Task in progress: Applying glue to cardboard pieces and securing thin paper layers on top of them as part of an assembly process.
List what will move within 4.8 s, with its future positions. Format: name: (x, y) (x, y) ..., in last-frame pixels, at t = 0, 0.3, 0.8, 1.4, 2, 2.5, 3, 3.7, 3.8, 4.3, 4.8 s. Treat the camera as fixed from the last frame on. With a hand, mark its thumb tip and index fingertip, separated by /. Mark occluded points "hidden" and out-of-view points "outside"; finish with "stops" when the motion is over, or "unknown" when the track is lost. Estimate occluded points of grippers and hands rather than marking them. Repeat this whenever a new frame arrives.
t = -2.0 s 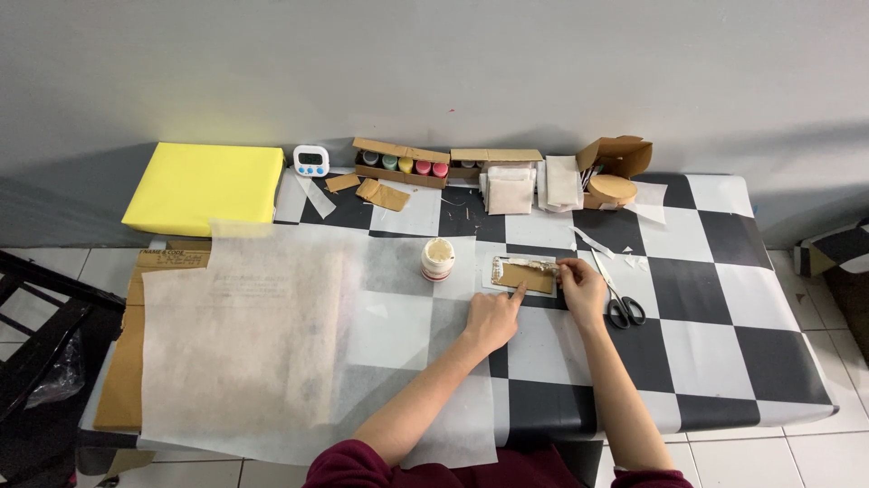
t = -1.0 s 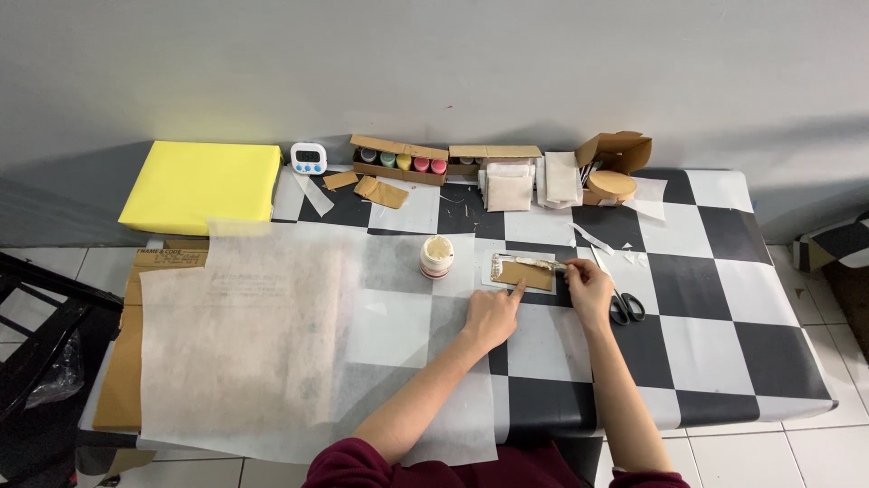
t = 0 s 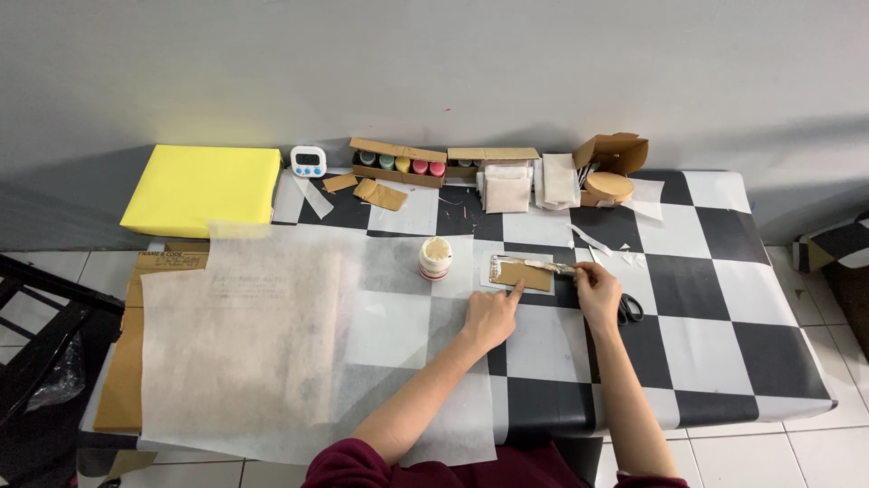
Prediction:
glue-coated metal spatula: (555, 267) (549, 261) (555, 265) (451, 242) (437, 249) (448, 234) (498, 225) (554, 266) (551, 264) (552, 265) (542, 263)
left hand: (505, 310)/(520, 287) (505, 309)/(519, 288) (505, 310)/(519, 288) (501, 307)/(505, 317) (503, 303)/(504, 318) (503, 305)/(517, 295) stops
right hand: (581, 272)/(574, 267) (576, 266)/(569, 260) (581, 269)/(574, 265) (470, 235)/(456, 235) (445, 243)/(438, 244) (468, 220)/(454, 216) (530, 223)/(519, 217) (579, 268)/(573, 261) (577, 268)/(570, 262) (579, 265)/(571, 261) (567, 263)/(565, 252)

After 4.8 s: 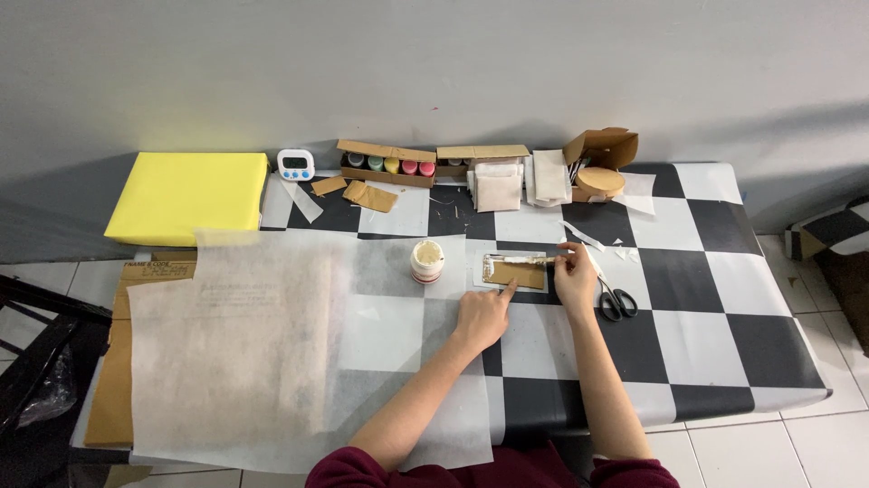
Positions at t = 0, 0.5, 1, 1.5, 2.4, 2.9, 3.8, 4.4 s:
glue-coated metal spatula: (536, 260) (559, 265) (550, 266) (534, 260) (540, 262) (566, 265) (448, 244) (427, 256)
left hand: (500, 307)/(513, 287) (500, 308)/(513, 287) (500, 306)/(513, 287) (499, 307)/(513, 286) (499, 307)/(513, 288) (499, 307)/(514, 287) (498, 304)/(507, 300) (496, 306)/(498, 318)
right hand: (561, 260)/(559, 249) (589, 268)/(588, 253) (576, 271)/(577, 254) (558, 258)/(561, 243) (567, 263)/(570, 249) (594, 269)/(594, 254) (467, 242)/(464, 234) (430, 253)/(429, 251)

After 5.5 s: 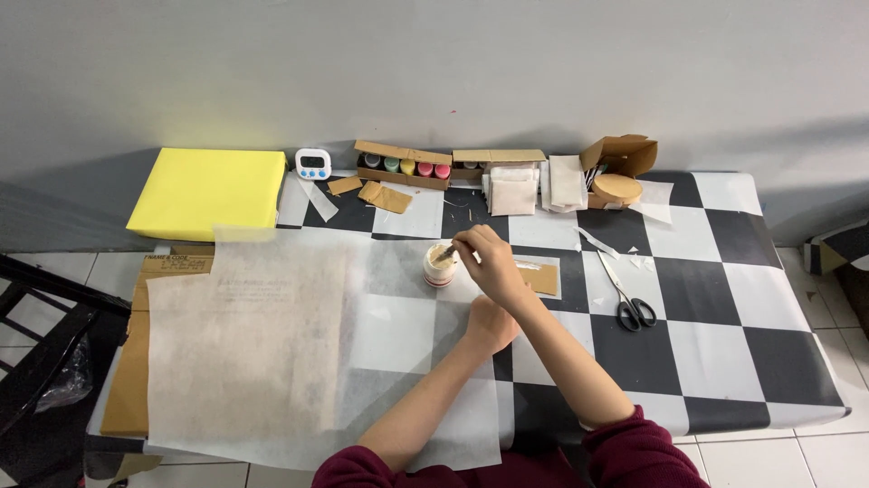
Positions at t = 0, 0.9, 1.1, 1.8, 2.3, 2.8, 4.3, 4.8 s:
glue-coated metal spatula: (449, 252) (583, 282) (580, 281) (578, 293) (577, 283) (580, 299) (563, 310) (564, 286)
left hand: (506, 304)/(510, 320) (513, 309)/(526, 291) stops
right hand: (457, 243)/(455, 244) (611, 294)/(602, 283) (608, 296)/(599, 285) (607, 307)/(596, 300) (604, 297)/(594, 288) (607, 315)/(602, 307) (576, 339)/(570, 332) (577, 311)/(572, 304)

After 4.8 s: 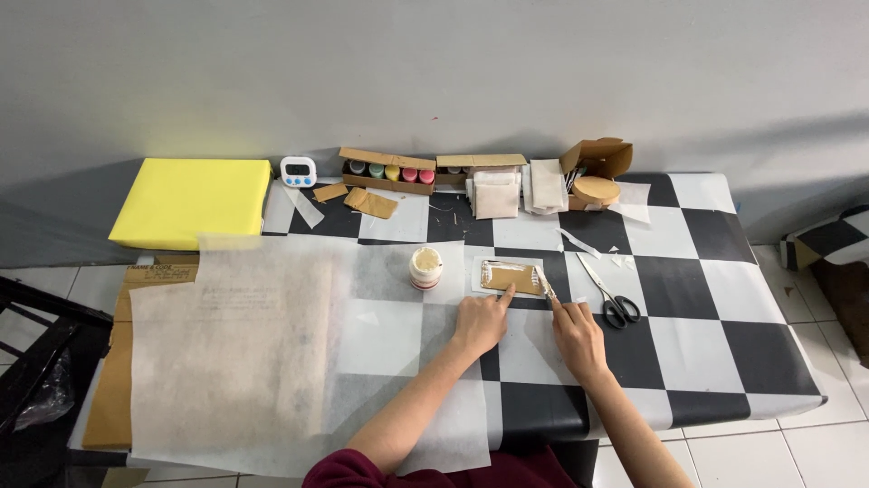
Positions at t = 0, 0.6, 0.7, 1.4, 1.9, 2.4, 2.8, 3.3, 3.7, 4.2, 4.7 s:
glue-coated metal spatula: (547, 287) (544, 308) (545, 312) (549, 301) (550, 292) (436, 253) (425, 264) (427, 255) (433, 247) (423, 266) (442, 246)
left hand: (496, 311)/(512, 291) (497, 310)/(512, 291) (496, 310)/(512, 291) (497, 311)/(512, 291) (495, 311)/(511, 291) (494, 314)/(499, 314) (496, 313)/(500, 318) (492, 310)/(494, 323) (493, 310)/(495, 321) (491, 310)/(493, 322) (493, 308)/(500, 312)
right hand: (560, 312)/(555, 305) (559, 340)/(554, 330) (561, 342)/(554, 332) (566, 331)/(559, 322) (576, 305)/(566, 301) (454, 248)/(443, 251) (434, 258)/(428, 257) (436, 247)/(432, 253) (449, 232)/(442, 238) (431, 261)/(427, 262) (463, 230)/(453, 235)

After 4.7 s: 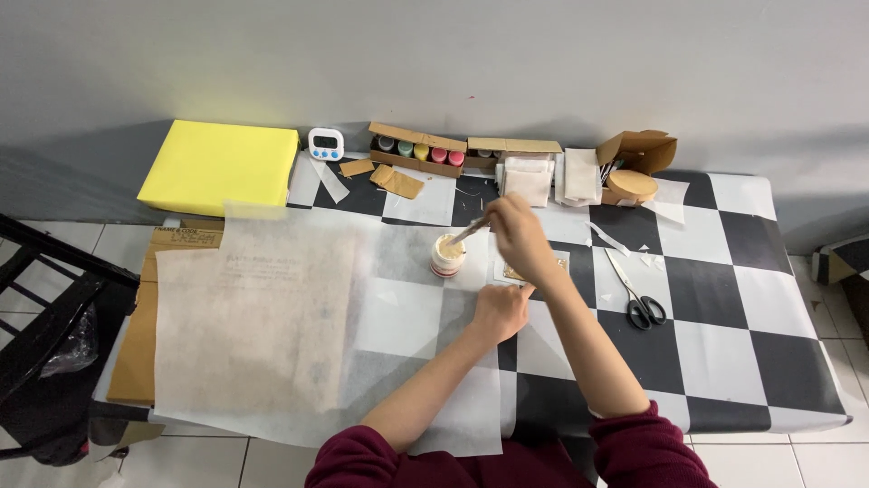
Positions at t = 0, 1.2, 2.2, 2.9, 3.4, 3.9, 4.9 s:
glue-coated metal spatula: (471, 229) (551, 281) (565, 285) (562, 283) (576, 290) (490, 234) (454, 238)
left hand: (515, 296)/(523, 300) (527, 265)/(519, 236) (525, 269)/(519, 236) (526, 268)/(519, 236) (526, 268)/(519, 237) (521, 262)/(515, 231) (500, 231)/(508, 230)
right hand: (494, 215)/(484, 219) (575, 288)/(570, 279) (592, 291)/(583, 281) (587, 287)/(577, 278) (602, 299)/(592, 290) (525, 234)/(508, 231) (471, 215)/(457, 213)

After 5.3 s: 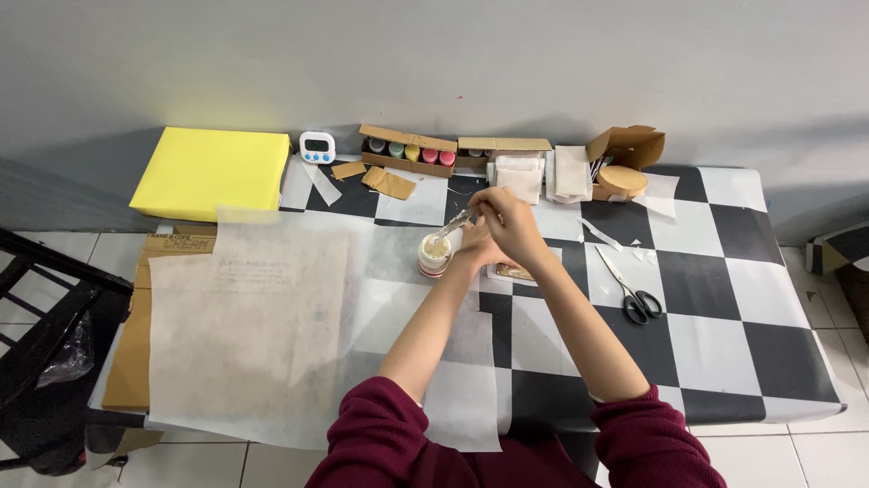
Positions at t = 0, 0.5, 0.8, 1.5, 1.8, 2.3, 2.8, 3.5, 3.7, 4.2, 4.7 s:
glue-coated metal spatula: (456, 224) (553, 242) (559, 277) (563, 284) (557, 280) (571, 289) (545, 287) (565, 297) (577, 295) (560, 272) (573, 276)
right hand: (481, 208)/(469, 204) (576, 248)/(574, 245) (583, 286)/(580, 280) (590, 295)/(587, 288) (582, 292)/(578, 284) (595, 304)/(590, 296) (565, 307)/(561, 299) (581, 320)/(579, 314) (592, 318)/(592, 305) (577, 295)/(571, 281) (588, 300)/(581, 288)

